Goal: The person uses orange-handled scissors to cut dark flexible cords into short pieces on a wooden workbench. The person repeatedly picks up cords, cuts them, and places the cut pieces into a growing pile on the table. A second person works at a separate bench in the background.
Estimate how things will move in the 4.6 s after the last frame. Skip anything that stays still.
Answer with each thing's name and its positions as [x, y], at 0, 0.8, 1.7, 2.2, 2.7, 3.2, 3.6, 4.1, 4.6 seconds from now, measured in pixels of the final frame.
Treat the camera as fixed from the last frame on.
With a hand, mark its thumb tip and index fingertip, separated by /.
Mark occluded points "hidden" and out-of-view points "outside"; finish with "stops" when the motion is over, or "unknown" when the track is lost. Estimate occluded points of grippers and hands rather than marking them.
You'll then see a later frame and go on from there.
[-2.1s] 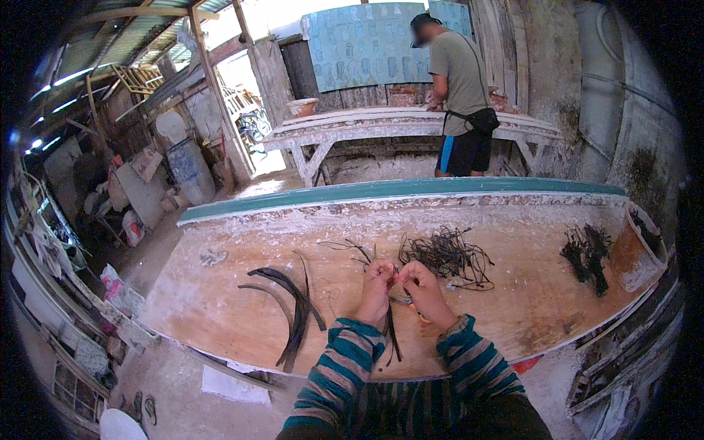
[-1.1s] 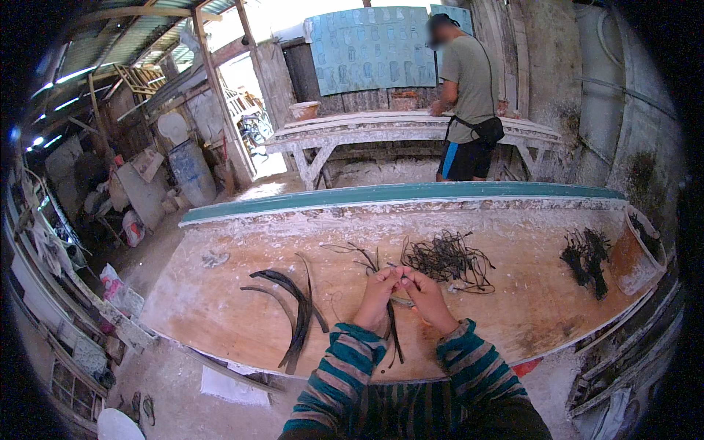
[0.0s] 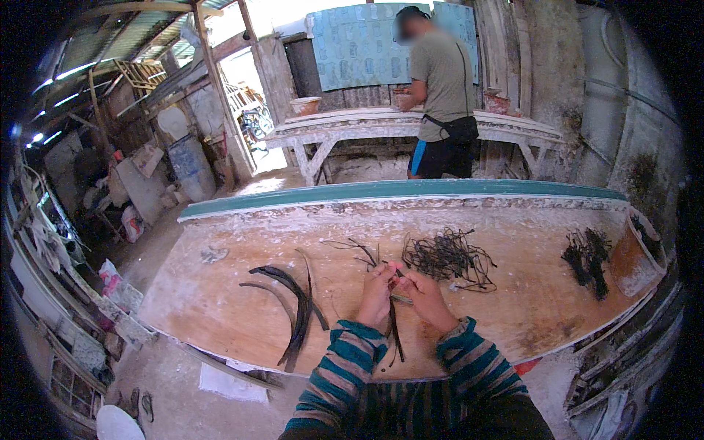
black rubber strip: [397, 273] [403, 286] [422, 272] [405, 267] [403, 265] [401, 269] [411, 275] [429, 276] [405, 265]
left hand: [391, 264]/[397, 265] [401, 266]/[406, 270] [415, 276]/[416, 267] [386, 263]/[387, 255] [385, 261]/[384, 256] [387, 265]/[388, 264] [400, 267]/[402, 272] [425, 294]/[425, 296] [386, 264]/[388, 261]
right hand: [401, 279]/[401, 284] [401, 286]/[402, 291] [426, 262]/[424, 265] [431, 259]/[420, 256] [428, 266]/[422, 252] [421, 272]/[416, 267] [415, 273]/[422, 259] [435, 261]/[435, 254] [426, 268]/[425, 267]

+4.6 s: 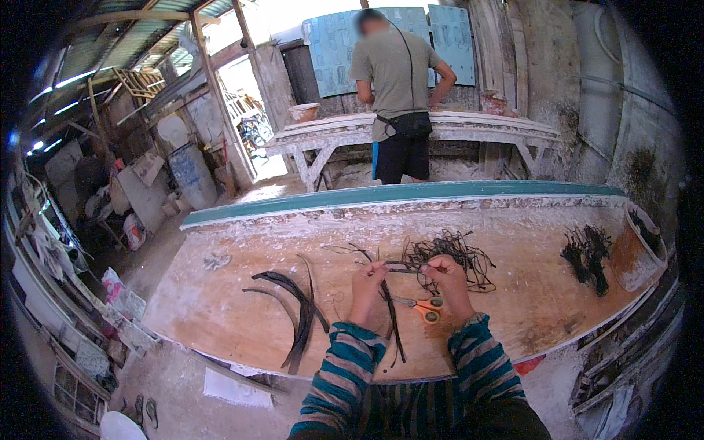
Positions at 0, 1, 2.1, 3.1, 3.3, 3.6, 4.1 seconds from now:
black rubber strip: [404, 267] [408, 273] [376, 281] [414, 277] [428, 281] [431, 281] [412, 267]
left hand: [386, 267]/[387, 264] [398, 275]/[400, 271] [367, 262]/[366, 262] [407, 285]/[408, 282] [419, 301]/[418, 298] [426, 307]/[425, 305] [397, 274]/[392, 278]
right hand: [425, 270]/[423, 269] [418, 272]/[424, 274] [394, 301]/[393, 298] [419, 275]/[424, 272] [432, 265]/[435, 262] stops

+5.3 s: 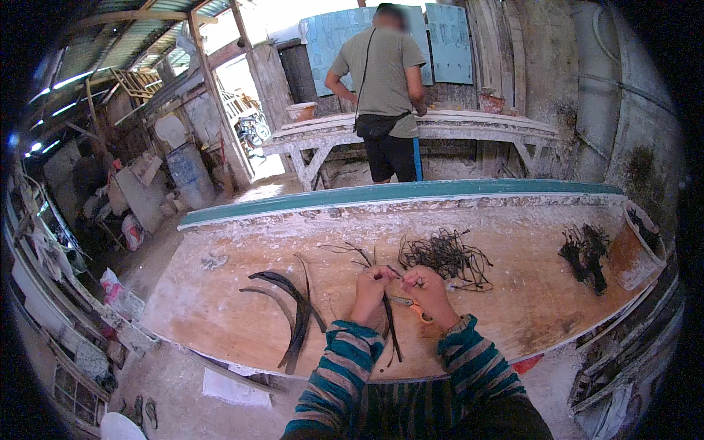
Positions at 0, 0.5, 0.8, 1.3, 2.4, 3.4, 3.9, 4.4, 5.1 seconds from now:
black rubber strip: [396, 275] [427, 280] [435, 280] [425, 272] [383, 285] [427, 278] [426, 277] [392, 266] [379, 280]
left hand: [391, 275]/[393, 276] [422, 300]/[423, 301] [430, 304]/[432, 303] [411, 283]/[412, 286] [378, 265]/[376, 264] [426, 305]/[427, 306] [425, 300]/[424, 304] [375, 258]/[378, 260] [361, 258]/[363, 263]
right hand: [401, 286]/[405, 283] [428, 262]/[433, 260] [433, 256]/[438, 253] [433, 258]/[435, 255] [389, 303]/[390, 299] [428, 263]/[430, 254] [429, 263]/[430, 251] [411, 273]/[412, 273] [390, 294]/[394, 294]

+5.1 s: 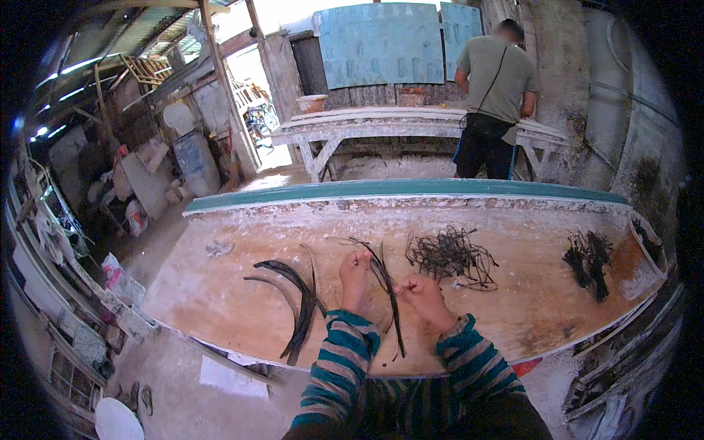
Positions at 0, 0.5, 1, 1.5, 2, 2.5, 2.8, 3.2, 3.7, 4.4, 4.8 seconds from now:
black rubber strip: [385, 275] [420, 272] [450, 257] hidden hidden hidden hidden hidden hidden hidden hidden
black rubber strip: [389, 289] [389, 289] [389, 285] [401, 279] [398, 269] [388, 251] [405, 254] [418, 250] [414, 222] [414, 230] [400, 235]
left hand: [369, 253]/[369, 258] [370, 252]/[371, 252] [379, 273]/[385, 267] [390, 265]/[393, 261] [385, 258]/[387, 253] [375, 253]/[376, 247] [385, 262]/[386, 255] [382, 267]/[384, 261] [405, 268]/[405, 268] [412, 273]/[413, 268] [410, 269]/[412, 269]
right hand: [396, 290]/[400, 290] [418, 273]/[419, 272] [447, 261]/[450, 252] [417, 270]/[414, 266] [410, 283]/[403, 292] [453, 249]/[446, 260] [473, 242]/[463, 236] [479, 243]/[472, 231] [426, 267]/[425, 264] [419, 272]/[420, 271] [416, 275]/[418, 274]

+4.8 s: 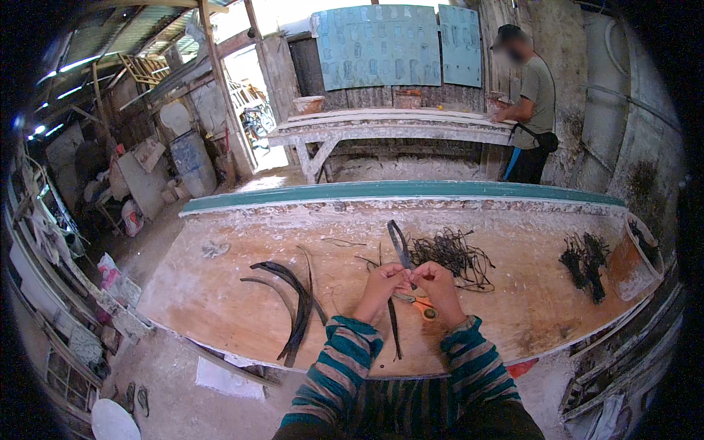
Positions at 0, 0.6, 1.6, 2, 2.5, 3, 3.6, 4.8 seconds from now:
black rubber strip: [397, 236] [381, 241] [382, 238] [379, 238] [398, 232] [407, 262] [407, 270] [408, 267]
left hand: [407, 270]/[409, 271] [404, 265]/[402, 269] [406, 266]/[408, 264] [402, 266]/[407, 266] [402, 267]/[404, 265] [405, 271]/[400, 270] [405, 272]/[404, 265] [410, 273]/[401, 257]

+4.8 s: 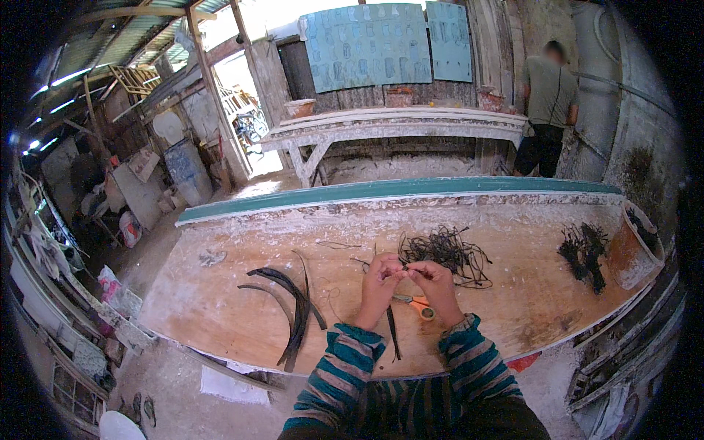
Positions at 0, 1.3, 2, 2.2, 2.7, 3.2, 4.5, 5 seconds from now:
black rubber strip: [404, 267] [403, 278] [405, 270] [406, 272] [405, 278] [415, 290] [415, 268] [401, 272]
left hand: [406, 273]/[396, 257] [403, 270]/[403, 265] [405, 273]/[405, 265] [405, 274]/[406, 266] [405, 275]/[406, 275] [403, 285]/[404, 283] [402, 274]/[405, 261] [385, 265]/[389, 262]
right hand: [411, 271]/[410, 269] [411, 270]/[408, 271] [410, 273]/[410, 270] [408, 273]/[407, 268] [408, 274]/[406, 271] [420, 274]/[423, 272] [424, 263]/[421, 258] [422, 270]/[414, 264]

